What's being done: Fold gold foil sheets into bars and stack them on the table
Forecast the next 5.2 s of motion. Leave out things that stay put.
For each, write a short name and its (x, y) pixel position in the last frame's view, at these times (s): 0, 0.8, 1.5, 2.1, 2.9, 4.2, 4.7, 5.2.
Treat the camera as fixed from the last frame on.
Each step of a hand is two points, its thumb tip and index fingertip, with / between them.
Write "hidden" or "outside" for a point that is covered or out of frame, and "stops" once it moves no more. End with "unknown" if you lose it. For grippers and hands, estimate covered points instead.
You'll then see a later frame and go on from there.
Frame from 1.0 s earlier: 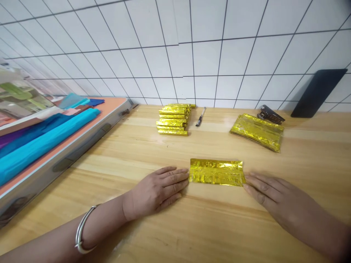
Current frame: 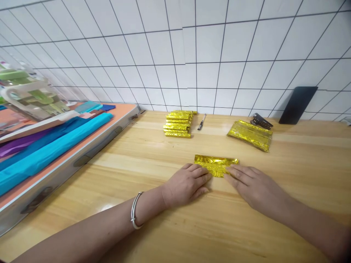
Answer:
left hand: (209, 192)/(214, 178) (191, 188)/(200, 175) (200, 184)/(199, 180) (207, 190)/(210, 180) (194, 191)/(201, 178) (213, 176)/(200, 169) (206, 176)/(196, 170) (198, 176)/(193, 171)
right hand: (241, 185)/(226, 177) (259, 186)/(236, 179) (250, 187)/(236, 182) (240, 187)/(225, 179) (257, 189)/(240, 180) (217, 178)/(232, 167) (227, 178)/(238, 167) (231, 177)/(240, 170)

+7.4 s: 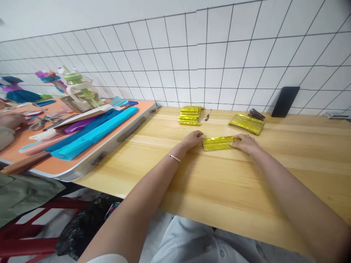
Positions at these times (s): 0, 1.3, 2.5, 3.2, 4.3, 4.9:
gold foil sheet with paper backing: (219, 143) (221, 143) (224, 153) (222, 152) (221, 146) (218, 143)
left hand: (204, 138)/(203, 136) (206, 138)/(207, 139) (206, 153)/(207, 155) (203, 153)/(206, 154) (208, 141)/(205, 135) (206, 141)/(204, 140)
right hand: (231, 143)/(235, 138) (233, 143)/(233, 132) (239, 161)/(233, 160) (239, 159)/(236, 158) (235, 142)/(233, 141) (231, 144)/(233, 144)

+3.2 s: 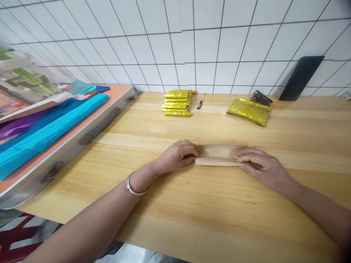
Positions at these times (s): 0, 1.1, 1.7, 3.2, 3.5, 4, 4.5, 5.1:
gold foil sheet with paper backing: (220, 155) (218, 148) (215, 144) (211, 148) (210, 150) (215, 150) stops
left hand: (194, 157)/(198, 158) (199, 143)/(196, 133) (196, 142)/(194, 141) (199, 161)/(205, 162) (201, 158)/(203, 160) (202, 156)/(208, 143) (201, 155)/(204, 141) (200, 156)/(204, 152)
right hand: (243, 165)/(238, 163) (238, 143)/(235, 138) (233, 145)/(234, 144) (220, 169)/(213, 151) (223, 160)/(214, 151) (226, 149)/(223, 140) (224, 158)/(221, 142) (229, 160)/(228, 161)

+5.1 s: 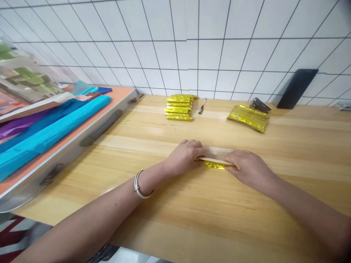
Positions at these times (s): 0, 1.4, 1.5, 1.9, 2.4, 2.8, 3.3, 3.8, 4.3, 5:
gold foil sheet with paper backing: (216, 158) (214, 165) (214, 163) (215, 167) (214, 169) stops
left hand: (202, 162)/(206, 158) (195, 177)/(200, 175) (194, 177)/(198, 175) (192, 172)/(193, 178) (192, 174)/(186, 178) (192, 172)/(187, 177) (191, 173)/(187, 174) (206, 210)/(213, 185) (211, 213)/(213, 184) (212, 212)/(218, 186)
right hand: (229, 166)/(229, 166) (238, 183)/(229, 181) (236, 183)/(229, 182) (235, 181)/(236, 189) (233, 183)/(239, 189) (231, 179)/(240, 186) (232, 179)/(240, 185) (233, 180)/(240, 185) (235, 183)/(240, 187) (242, 184)/(245, 187)

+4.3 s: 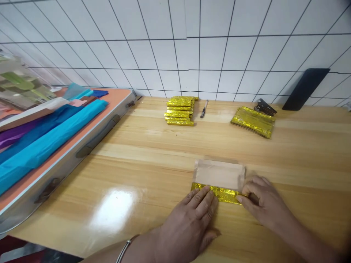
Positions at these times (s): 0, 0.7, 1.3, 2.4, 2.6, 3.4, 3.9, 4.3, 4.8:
gold foil sheet with paper backing: (218, 182) (220, 184) (220, 184) (221, 186) (221, 186) (220, 186) (217, 151) (215, 147) (216, 150)
left hand: (219, 236)/(219, 201) (221, 234)/(225, 203) (224, 240)/(227, 204) (190, 219)/(203, 202) (188, 215)/(200, 201) (192, 213)/(192, 210) (205, 167)/(202, 166) (211, 171)/(212, 161) (195, 173)/(203, 160)
right hand: (242, 197)/(248, 202) (250, 199)/(253, 202) (244, 213)/(232, 198) (257, 233)/(247, 211) (259, 233)/(247, 211) (250, 234)/(244, 210) (240, 173)/(237, 161) (221, 172)/(217, 159) (238, 166)/(230, 157)

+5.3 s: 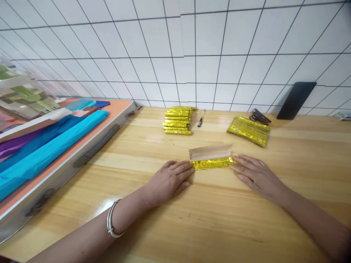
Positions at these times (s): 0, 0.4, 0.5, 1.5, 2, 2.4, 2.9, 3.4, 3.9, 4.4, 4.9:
gold foil sheet with paper backing: (212, 158) (219, 163) (224, 167) (224, 169) (226, 170) (223, 168) (221, 166) stops
left hand: (190, 183)/(197, 169) (194, 166)/(198, 161) (205, 158)/(204, 156) (225, 161)/(232, 153) (215, 204)/(221, 162) (212, 185)/(217, 167) (207, 175)/(212, 167) (207, 169)/(204, 172) (207, 167)/(205, 168) (208, 172)/(214, 167) (208, 173)/(215, 166)
right hand: (241, 176)/(232, 167) (231, 204)/(225, 188) (216, 214)/(213, 192) (250, 172)/(232, 161) (248, 172)/(231, 158) (247, 178)/(232, 162) (239, 175)/(236, 174) (236, 165)/(240, 171) (235, 165)/(239, 169) (236, 164)/(236, 163) (237, 165)/(231, 164)

